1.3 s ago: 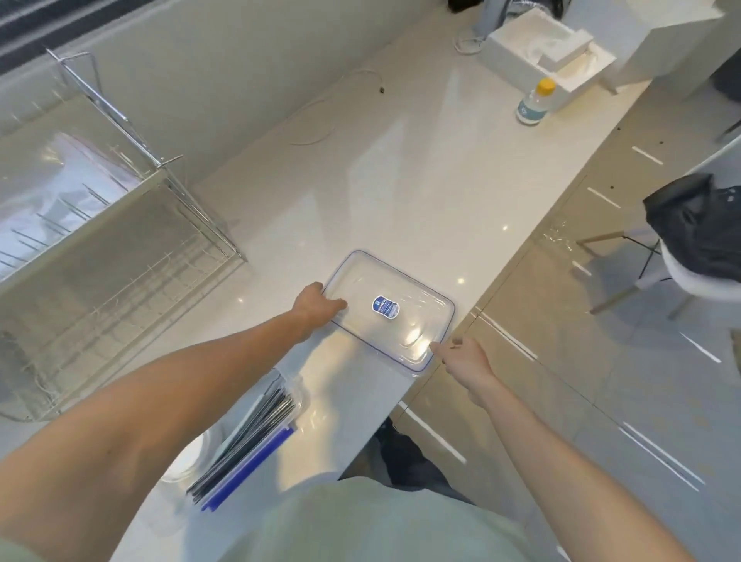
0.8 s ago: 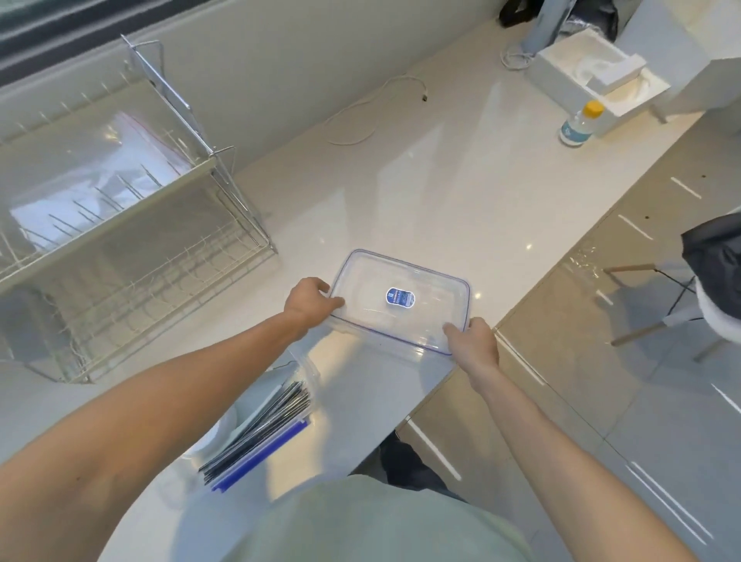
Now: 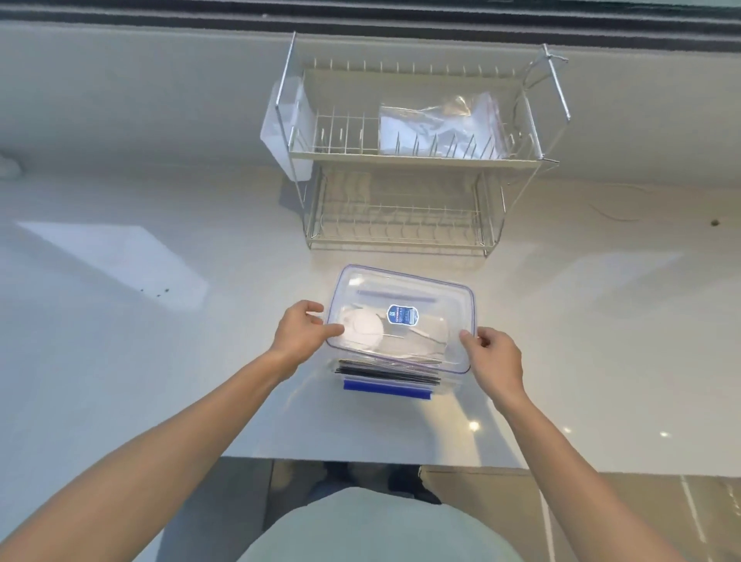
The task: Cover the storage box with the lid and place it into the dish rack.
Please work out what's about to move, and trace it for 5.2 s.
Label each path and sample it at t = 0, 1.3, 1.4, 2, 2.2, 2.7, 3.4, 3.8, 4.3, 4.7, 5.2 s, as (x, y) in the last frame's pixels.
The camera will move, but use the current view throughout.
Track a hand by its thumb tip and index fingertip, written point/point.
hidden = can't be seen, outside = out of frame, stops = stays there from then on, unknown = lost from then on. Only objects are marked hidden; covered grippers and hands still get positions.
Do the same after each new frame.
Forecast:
clear plastic lid with blue label: (402, 317) (395, 333) (394, 333) (395, 335) (394, 335) (395, 334) (395, 336) (395, 334) (391, 323) (392, 245) (400, 192)
clear storage box with blue latches: (391, 345) (391, 345) (391, 345) (391, 345) (391, 345) (391, 345) (391, 345) (393, 340) (389, 329) (390, 255) (400, 208)
left hand: (342, 328)/(323, 311) (344, 325)/(317, 304) (356, 304)/(327, 278) (387, 312)/(370, 275) (387, 314)/(370, 300) (386, 314)/(375, 285) (384, 311)/(370, 270) (339, 353)/(310, 319) (333, 350)/(318, 324) (329, 271)/(318, 254) (344, 211)/(331, 204)
right hand: (466, 333)/(481, 359) (451, 348)/(457, 374) (430, 366)/(424, 387) (414, 370)/(413, 387) (414, 370)/(414, 386) (417, 370)/(414, 383) (432, 362)/(436, 394) (452, 350)/(463, 341) (447, 343)/(457, 335) (449, 267)/(458, 261) (459, 205)/(468, 203)

